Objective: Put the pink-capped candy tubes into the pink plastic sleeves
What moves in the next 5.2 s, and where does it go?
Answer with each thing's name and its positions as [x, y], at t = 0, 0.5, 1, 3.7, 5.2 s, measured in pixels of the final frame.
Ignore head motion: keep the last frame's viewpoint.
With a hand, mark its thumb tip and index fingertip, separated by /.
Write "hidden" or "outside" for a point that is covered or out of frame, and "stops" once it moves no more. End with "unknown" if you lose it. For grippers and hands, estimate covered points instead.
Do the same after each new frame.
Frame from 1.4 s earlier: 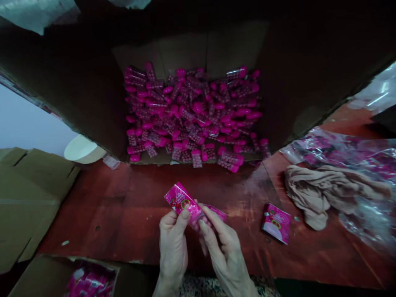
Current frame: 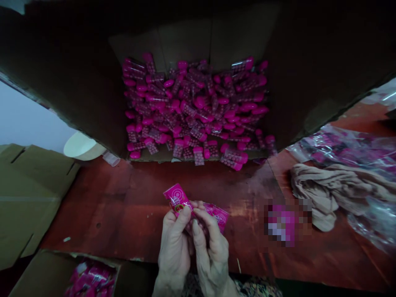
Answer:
pink plastic sleeve: [178, 201] [186, 199] [184, 197] hidden hidden
crumpled beige cloth: [331, 190] [331, 190] [331, 190] [364, 186] [340, 183]
left hand: [189, 207]/[193, 206] [197, 211]/[202, 209] [187, 206]/[198, 203] [248, 179]/[246, 173] [211, 220]/[212, 220]
right hand: [197, 227]/[193, 211] [195, 235]/[188, 221] [196, 229]/[189, 221] outside [217, 224]/[210, 223]

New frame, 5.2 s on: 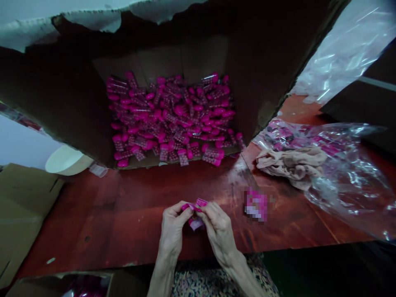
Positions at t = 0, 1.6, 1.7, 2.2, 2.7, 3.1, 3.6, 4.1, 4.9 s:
pink plastic sleeve: [194, 208] [158, 195] [163, 194] [175, 186] [169, 183] [167, 185] [168, 185] [171, 186] [180, 182]
pink-capped candy tube: hidden [200, 174] [196, 182] [184, 199] [184, 196] [189, 196] [188, 199] [188, 200] [196, 201]
left hand: [194, 208]/[195, 208] [158, 192]/[155, 189] [162, 190]/[160, 186] [171, 178]/[175, 181] [168, 180]/[174, 183] [165, 181]/[167, 181] [168, 181]/[170, 181] [171, 181]/[172, 182] [191, 188]/[184, 181]
right hand: [200, 211]/[195, 213] [211, 179]/[202, 167] [207, 184]/[199, 171] [188, 189]/[184, 182] [183, 194]/[186, 187] [192, 193]/[190, 187] [190, 198]/[189, 191] [190, 198]/[188, 192] [199, 196]/[203, 180]

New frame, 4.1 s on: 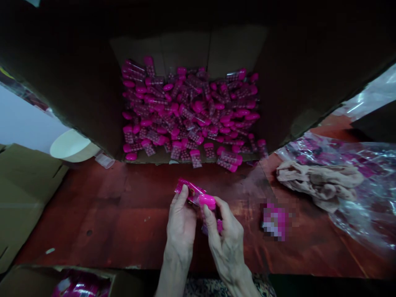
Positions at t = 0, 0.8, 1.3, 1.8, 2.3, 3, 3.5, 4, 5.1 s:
pink plastic sleeve: [189, 191] [199, 189] [193, 186] [206, 193] [205, 202] [105, 262] hidden hidden hidden
pink-capped candy tube: [207, 210] [213, 210] [209, 205] [212, 204] [210, 207] [109, 272] hidden hidden hidden
pink plastic sleeve: [210, 227] [210, 227] [210, 227] [210, 227] [210, 227] [210, 227] [210, 227] [210, 227] [211, 218]
crumpled beige cloth: [321, 181] [321, 181] [321, 181] [321, 181] [321, 181] [328, 178] [320, 179] hidden [307, 182]
left hand: [186, 185]/[188, 186] [210, 197]/[201, 186] [202, 192]/[194, 184] [211, 200]/[207, 194] [212, 214]/[208, 205] [127, 268]/[113, 237] unknown
right hand: [209, 208]/[206, 200] [218, 206]/[220, 186] [212, 212]/[211, 203] [213, 213]/[209, 212] [209, 215]/[217, 224] [293, 177]/[299, 165] [298, 177]/[288, 176] unknown

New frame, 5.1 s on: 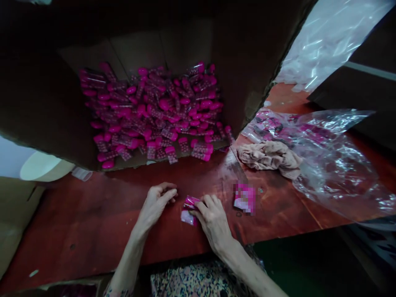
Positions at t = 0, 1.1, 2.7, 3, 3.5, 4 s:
pink plastic sleeve: [191, 209] [191, 204] [150, 198] [149, 192] [161, 192] [163, 185]
pink-capped candy tube: [171, 154] [171, 154] hidden [179, 187] [171, 204] [175, 199]
left hand: [175, 190]/[177, 188] [184, 202]/[179, 204] [143, 192]/[140, 190] [140, 187]/[138, 185] [151, 184]/[155, 185] [164, 187]/[160, 182]
right hand: [193, 210]/[193, 210] [188, 210]/[186, 221] unknown

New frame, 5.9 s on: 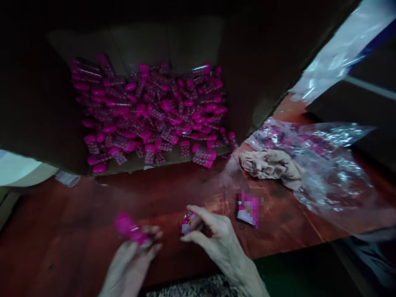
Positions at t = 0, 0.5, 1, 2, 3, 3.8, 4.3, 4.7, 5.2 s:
pink plastic sleeve: [189, 223] [189, 223] [190, 223] [193, 224] [183, 222] [159, 214] [160, 213] [156, 210] [154, 205]
pink-capped candy tube: [202, 161] [202, 161] [202, 161] [202, 161] [202, 161] [202, 161] [196, 175] [193, 188] [180, 219]
pink-capped candy tube: [206, 153] [206, 153] [206, 153] [206, 153] [206, 153] [206, 153] [205, 175] [202, 179] [202, 182]
left hand: [141, 232]/[145, 229] [106, 267]/[120, 238] [256, 177]/[258, 180] [172, 210]/[175, 207] [182, 211]/[180, 208] [159, 204]/[156, 203] [157, 205]/[154, 202] [151, 201]/[150, 200] [151, 198]/[151, 197]

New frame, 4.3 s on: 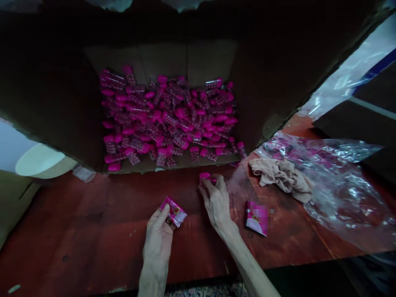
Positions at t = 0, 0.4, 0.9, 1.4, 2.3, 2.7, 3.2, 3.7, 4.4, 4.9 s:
pink plastic sleeve: [173, 213] [170, 210] [169, 205] [172, 204] [182, 202] [191, 202] [197, 206] [189, 203] [196, 214] hidden
pink-capped candy tube: [205, 180] [202, 193] [190, 222] [193, 221] [196, 219] [200, 223] [204, 224] [194, 221] [197, 224] hidden
left hand: [169, 206]/[166, 203] [164, 201]/[163, 200] [163, 199]/[164, 198] [166, 199]/[167, 197] [189, 204]/[184, 198] [195, 209]/[191, 196] [203, 219]/[205, 209] [192, 209]/[193, 209] [199, 227]/[200, 225] unknown
right hand: [204, 185]/[201, 180] [205, 198]/[204, 180] [190, 229]/[194, 209] [194, 226]/[197, 207] [197, 227]/[200, 210] [200, 230]/[200, 210] [202, 231]/[207, 213] [200, 231]/[204, 216] [206, 229]/[199, 218] [260, 220]/[260, 208]

